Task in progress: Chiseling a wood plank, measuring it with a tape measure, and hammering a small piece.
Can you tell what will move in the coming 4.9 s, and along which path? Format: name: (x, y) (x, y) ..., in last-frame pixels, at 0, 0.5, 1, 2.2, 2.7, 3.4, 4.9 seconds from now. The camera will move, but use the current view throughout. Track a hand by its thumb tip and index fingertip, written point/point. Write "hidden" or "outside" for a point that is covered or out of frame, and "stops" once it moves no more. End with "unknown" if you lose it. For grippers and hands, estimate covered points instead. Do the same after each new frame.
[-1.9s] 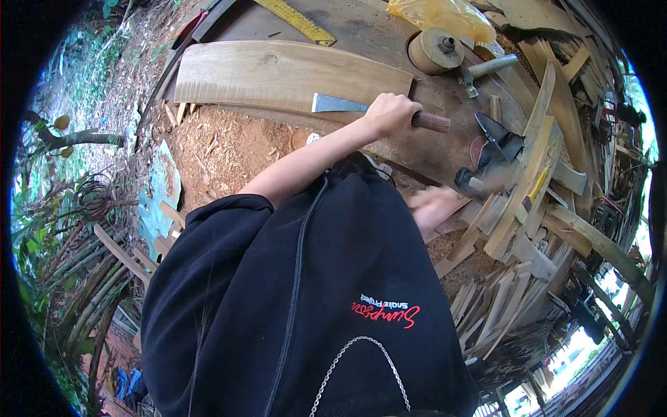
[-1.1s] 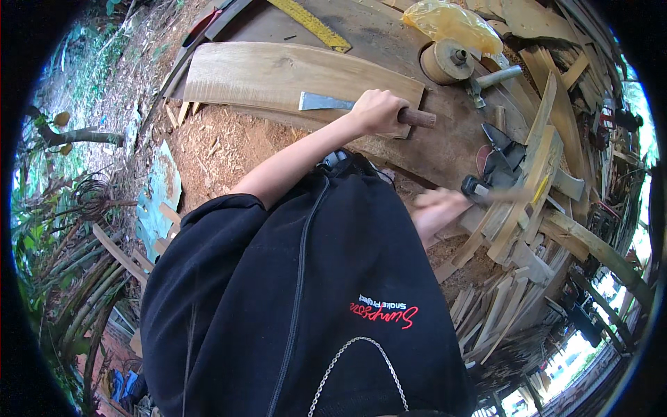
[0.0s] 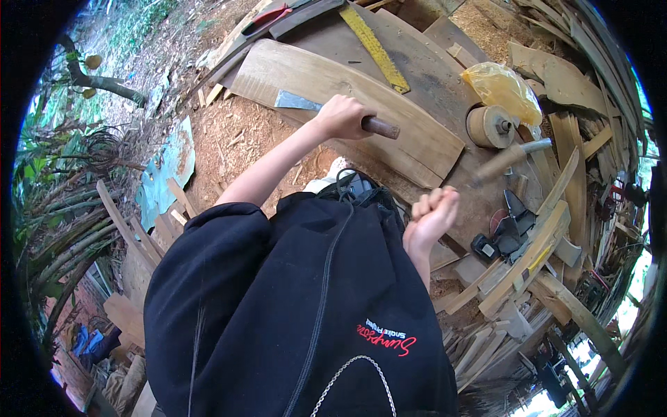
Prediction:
wide chisel with dark wooden handle: (338, 114) (321, 100) (308, 90) (444, 191) (429, 157) (404, 120) (346, 81)
narrow metal tool with light wooden handle: (468, 185) (466, 188) (421, 150) (497, 265) (464, 222) (494, 231) (420, 141)
left hand: (371, 129)/(365, 121) (356, 109)/(350, 102) (341, 98)/(337, 91) (452, 228)/(458, 216) (446, 186)/(448, 178) (434, 146)/(431, 135) (381, 100)/(377, 91)
right hand: (457, 192)/(440, 193) (449, 178)/(435, 183) (407, 154)/(394, 161) (496, 264)/(491, 262) (463, 238)/(449, 238) (479, 228)/(467, 225) (415, 153)/(404, 160)

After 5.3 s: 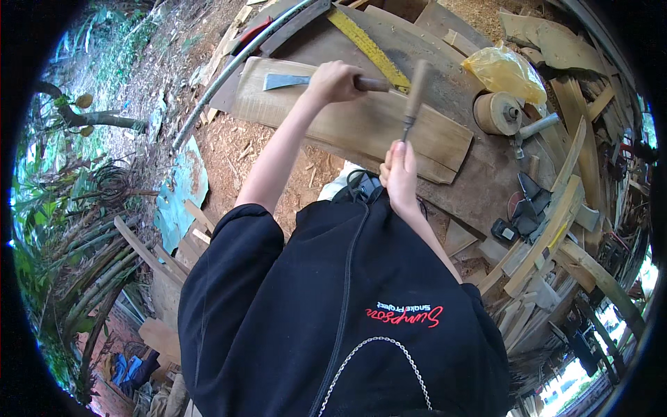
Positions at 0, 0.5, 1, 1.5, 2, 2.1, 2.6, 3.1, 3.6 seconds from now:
wide chisel with dark wooden handle: (326, 81) (290, 72) (410, 130) (390, 96) (357, 81) (356, 78) (330, 67) (303, 60) (397, 104)
narrow metal tool with light wooden handle: (406, 127) (402, 111) (516, 195) (465, 160) (489, 167) (505, 180) (468, 142) (377, 103) (501, 174)
left hand: (360, 88)/(355, 80) (326, 74)/(319, 69) (436, 157)/(432, 144) (423, 116)/(420, 106) (393, 95)/(391, 83) (391, 91)/(389, 80) (365, 72)/(363, 64) (333, 63)/(331, 57) (426, 128)/(426, 117)
right hand: (409, 141)/(397, 150) (401, 130)/(392, 140) (509, 197)/(498, 197) (461, 174)/(448, 176) (480, 173)/(466, 173) (493, 176)/(475, 175) (445, 139)/(429, 146) (384, 123)/(377, 135) (493, 182)/(481, 185)

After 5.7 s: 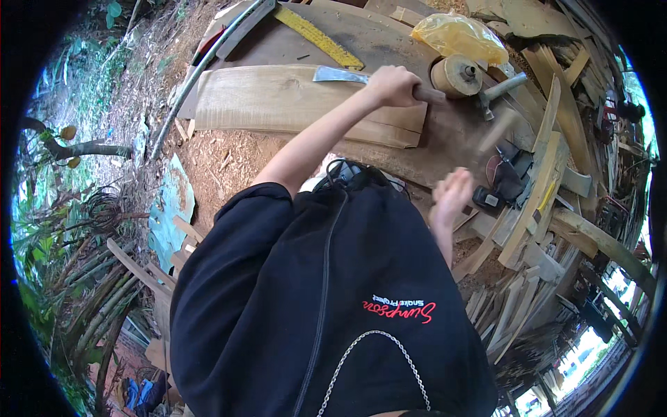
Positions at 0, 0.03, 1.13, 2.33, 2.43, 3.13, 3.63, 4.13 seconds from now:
wide chisel with dark wooden handle: (381, 82) (376, 81) (301, 69) (451, 140) (448, 138) (391, 107) (344, 98) (280, 81)
narrow metal tool with light wooden handle: (474, 158) (487, 167) (404, 122) (547, 261) (538, 271) (496, 192) (495, 184) (470, 163)
left hand: (418, 101)/(412, 91) (415, 100)/(409, 90) (338, 73)/(330, 67) (481, 169)/(479, 159) (478, 167)/(476, 157) (431, 122)/(425, 113) (381, 107)/(375, 99) (318, 77)/(314, 67)
right hand: (467, 171)/(455, 174) (477, 173)/(464, 177) (398, 137)/(388, 144) (541, 253)/(523, 247) (530, 253)/(513, 246) (487, 198)/(476, 195) (484, 179)/(470, 180) (459, 176)/(447, 183)

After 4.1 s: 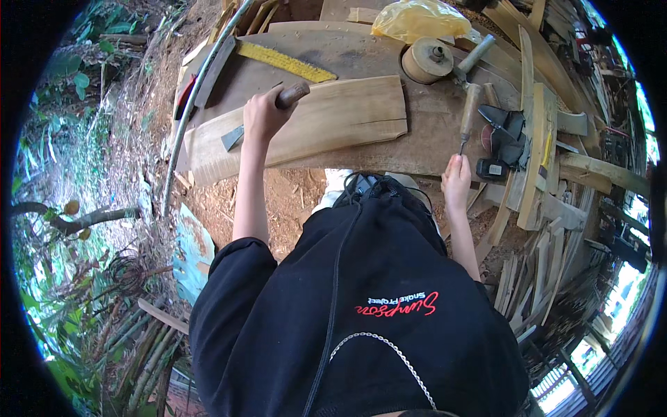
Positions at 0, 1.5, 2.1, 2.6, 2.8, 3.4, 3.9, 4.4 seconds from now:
wide chisel with dark wooden handle: (263, 115) (379, 68) stops
narrow metal tool with light wooden handle: (464, 141) (461, 128) (451, 129) stops
long metal measuring tape strip: (195, 92) (195, 92) (196, 85) (181, 93) (152, 112) (145, 146) (139, 184) (199, 160)
left hand: (296, 100)/(289, 91) (290, 108)/(287, 97) (174, 158)/(161, 156) (154, 167)/(150, 170) (136, 201)/(135, 202) (133, 244)/(132, 250) (140, 326)/(139, 330) (148, 335)/(149, 337)
right hand: (456, 156)/(448, 167) (469, 147)/(471, 138) (463, 149)/(465, 143) (463, 145)/(467, 140) (465, 143)/(470, 138) (386, 113)/(382, 110) (297, 141)/(288, 133) (326, 99)/(286, 87)

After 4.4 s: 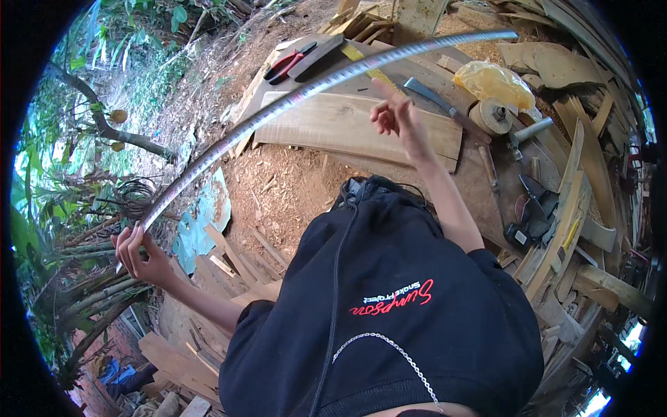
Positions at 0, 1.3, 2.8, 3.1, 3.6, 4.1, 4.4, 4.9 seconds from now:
long metal measuring tape strip: (281, 105) (415, 137) (415, 137) (414, 137) (417, 138) (422, 139) stops
left hand: (140, 225)/(140, 228) (298, 128)/(296, 117) unknown
right hand: (405, 101)/(375, 87) (488, 149)/(476, 148) (470, 144)/(464, 153) (468, 145)/(463, 153) (464, 145)/(461, 152) stops

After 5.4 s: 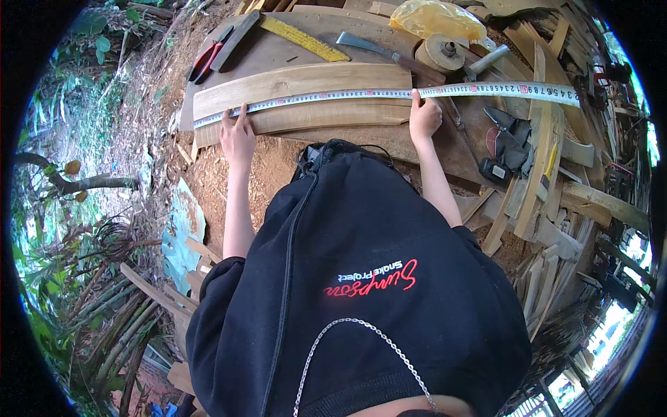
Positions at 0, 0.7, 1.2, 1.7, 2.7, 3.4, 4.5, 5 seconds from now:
long metal measuring tape strip: (375, 94) (363, 94) (357, 96) (358, 97) (360, 97) (365, 97) stops

